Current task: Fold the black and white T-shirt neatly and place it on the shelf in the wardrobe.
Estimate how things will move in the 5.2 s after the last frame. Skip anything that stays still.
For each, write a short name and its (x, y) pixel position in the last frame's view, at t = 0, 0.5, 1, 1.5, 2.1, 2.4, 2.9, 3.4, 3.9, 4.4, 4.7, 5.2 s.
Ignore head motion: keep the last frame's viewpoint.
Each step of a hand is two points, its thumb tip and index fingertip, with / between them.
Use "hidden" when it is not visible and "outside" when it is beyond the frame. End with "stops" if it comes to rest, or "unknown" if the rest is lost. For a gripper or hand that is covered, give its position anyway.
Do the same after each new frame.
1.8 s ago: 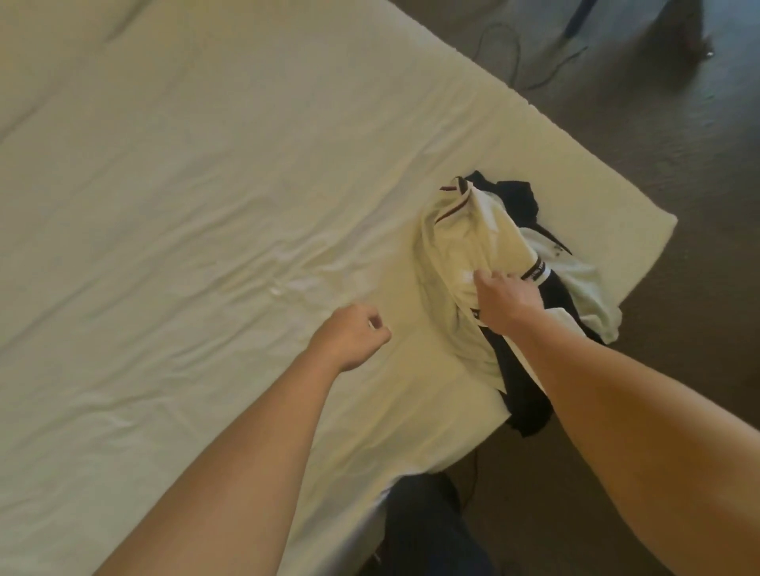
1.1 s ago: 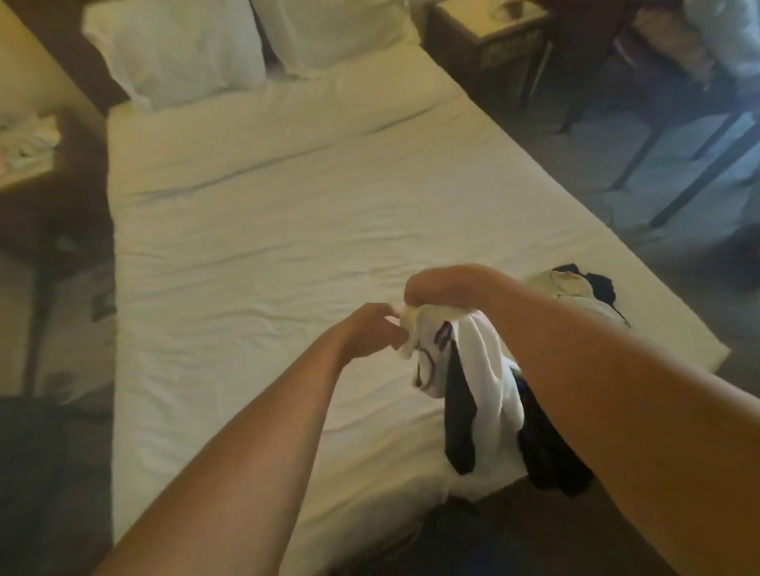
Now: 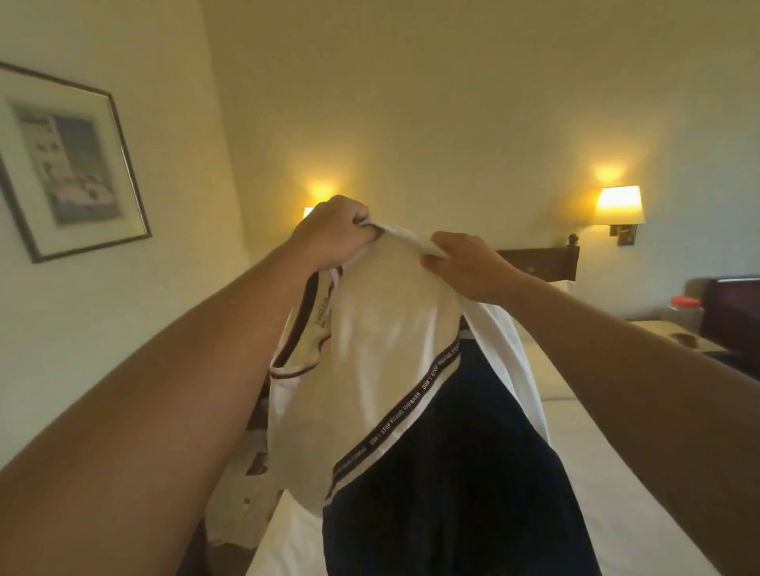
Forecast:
black and white long-sleeved T-shirt: (422, 433) (401, 400) (464, 375) (478, 381) (439, 361) (434, 345) (442, 344) (422, 347) (430, 355) (460, 345) (463, 353) (497, 375)
left hand: (379, 227)/(348, 241) (373, 227)/(343, 238) (386, 246)/(381, 258) (429, 215)/(426, 231) (417, 221)/(416, 234) (405, 205)/(401, 213) (403, 167)/(411, 177) (424, 174)/(426, 184) (395, 208)/(382, 213) (396, 210)/(386, 220) (382, 241)/(374, 235) (437, 275)/(446, 275)
right hand: (427, 257)/(439, 267) (476, 239)/(459, 244) (452, 213)/(450, 227) (479, 210)/(501, 230) (478, 233)/(480, 254) (472, 238)/(490, 254) (464, 239)/(440, 238) (443, 290)/(447, 297) (490, 230)/(489, 252) (511, 206)/(510, 221) (503, 210)/(505, 231) (476, 249)/(500, 266)

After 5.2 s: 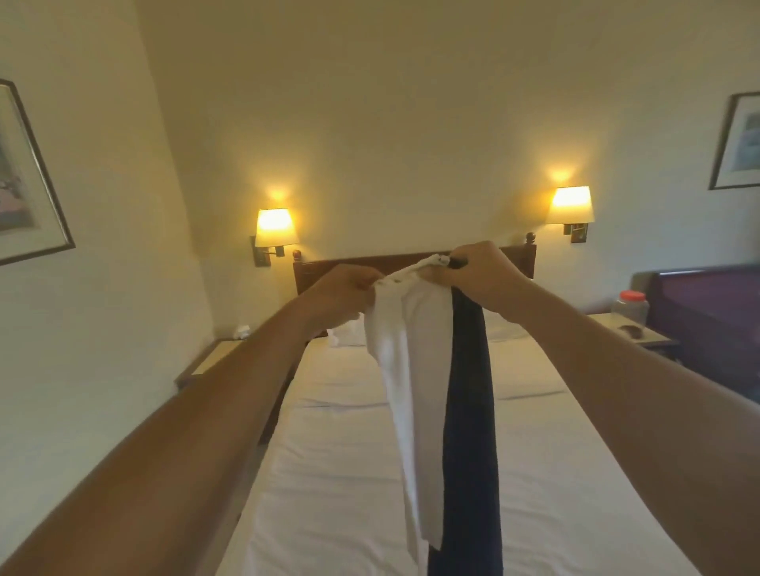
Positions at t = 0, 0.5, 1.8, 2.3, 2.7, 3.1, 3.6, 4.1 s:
black and white long-sleeved T-shirt: (449, 410) (395, 406) (317, 473) (372, 457) (407, 418) (408, 416) (396, 277) (408, 380)
left hand: (382, 297)/(393, 297) (326, 285)/(351, 283) (324, 313)/(311, 340) (325, 317)/(311, 335) (357, 360)/(344, 331) (333, 379)/(328, 378) (319, 208)/(327, 204) (320, 402)/(327, 387)
right hand: (423, 269)/(450, 286) (444, 308)/(443, 318) (373, 396)/(373, 407) (476, 387)/(473, 387) (510, 354)/(519, 357) (498, 359)/(510, 354) (494, 242)/(492, 239) (511, 392)/(509, 399)

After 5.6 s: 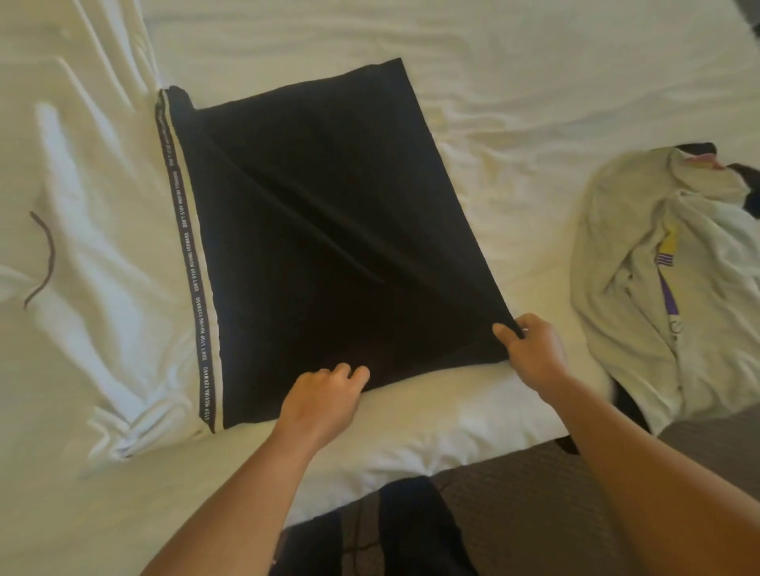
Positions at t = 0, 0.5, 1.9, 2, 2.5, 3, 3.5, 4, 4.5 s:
black and white long-sleeved T-shirt: (267, 255) (277, 250) (296, 209) (296, 217) (298, 235) (290, 248) (242, 272) (207, 284) (185, 303)
left hand: (351, 386)/(359, 370) (332, 249)/(323, 256) (424, 258)/(413, 241) (439, 312)/(426, 295) (445, 363)/(455, 353) (388, 382)/(388, 355) (92, 414)/(93, 396) (87, 438)/(88, 399) (57, 497)/(53, 481)
right hand: (497, 324)/(506, 337) (456, 203)/(465, 197) (475, 181)/(477, 182) (488, 234)/(488, 235) (509, 307)/(513, 317) (511, 333)/(527, 316) (230, 396)/(240, 368) (214, 416)/(219, 381) (204, 418)/(216, 380)

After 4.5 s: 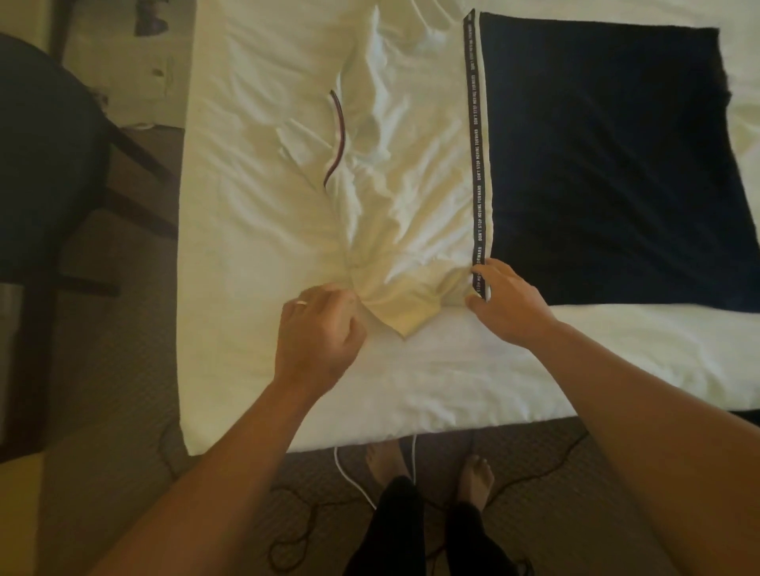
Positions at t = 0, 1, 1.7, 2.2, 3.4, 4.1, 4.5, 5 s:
black and white long-sleeved T-shirt: (540, 160) (543, 161) (542, 165) (545, 175) (542, 220) (545, 217) (549, 214) (555, 217)
left hand: (347, 322)/(342, 309) (397, 258)/(386, 270) (389, 332)/(384, 337) (422, 433)/(413, 440) (427, 381)/(421, 406) (422, 401)/(424, 394) (416, 409)/(426, 397) (418, 407)/(429, 398)
right hand: (469, 292)/(474, 265) (474, 251)/(470, 263) (471, 315)/(477, 278) (480, 324)/(478, 291) (464, 374)/(465, 385) (469, 381)/(465, 383) (516, 387)/(498, 395) (526, 437)/(515, 427)

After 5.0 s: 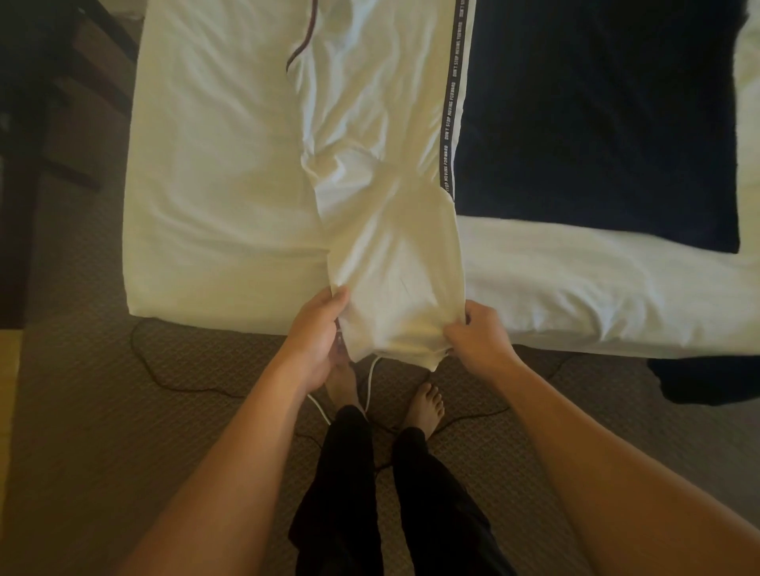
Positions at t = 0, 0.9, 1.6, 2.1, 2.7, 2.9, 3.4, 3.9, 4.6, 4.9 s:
black and white long-sleeved T-shirt: (505, 95) (505, 103) (509, 102) (513, 103) (514, 107) (513, 105) (505, 103) (511, 70) (478, 30) (485, 9)
left hand: (345, 287)/(358, 282) (398, 327)/(405, 319) (389, 321)/(378, 292) (381, 321)/(379, 288) (367, 332)/(366, 302) (371, 360)/(371, 340) (344, 251)/(344, 281) (337, 286)/(340, 293) (295, 116)/(292, 126) (279, 49)/(286, 89)
right hand: (450, 333)/(443, 326) (438, 355)/(440, 349) (429, 315)/(437, 330) (440, 322)/(432, 324) (431, 334)/(420, 338) (443, 365)/(436, 372) (438, 264)/(444, 269) (455, 269)/(462, 258) (317, 216)/(323, 222) (302, 64)/(312, 75)

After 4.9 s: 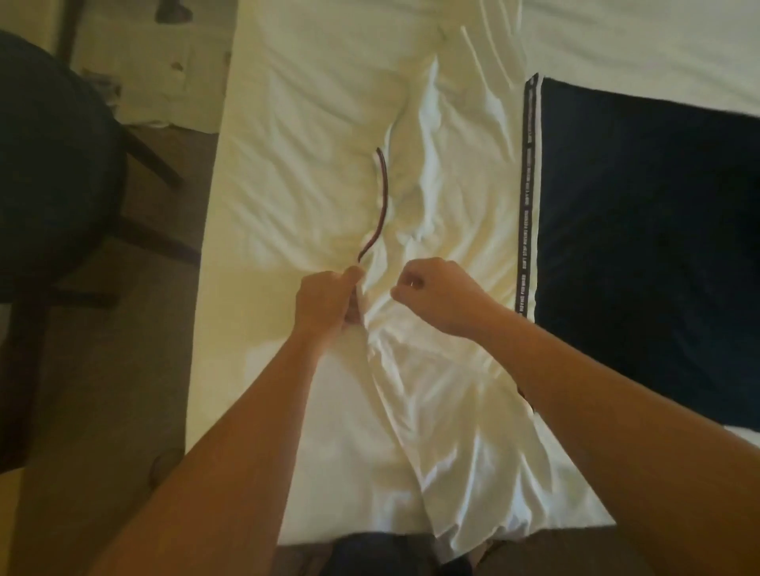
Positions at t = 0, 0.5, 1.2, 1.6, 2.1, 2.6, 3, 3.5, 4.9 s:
black and white long-sleeved T-shirt: (582, 243) (536, 247) (571, 234) (603, 252) (617, 255) (621, 257) (624, 254) (632, 226) (600, 202)
left hand: (365, 264)/(366, 293) (376, 264)/(363, 265) (349, 283)/(343, 286) (522, 360)/(503, 331) (506, 425)/(511, 397) (504, 400)/(509, 392) (503, 395)/(519, 398) (516, 300)/(528, 317) (576, 238)/(558, 208)
right hand: (395, 289)/(403, 297) (380, 140)/(379, 136) (425, 203)/(403, 185) (589, 332)/(574, 318) (721, 420)/(709, 384) outside/(749, 393) outside/(744, 390) outside (729, 252)/(732, 227)

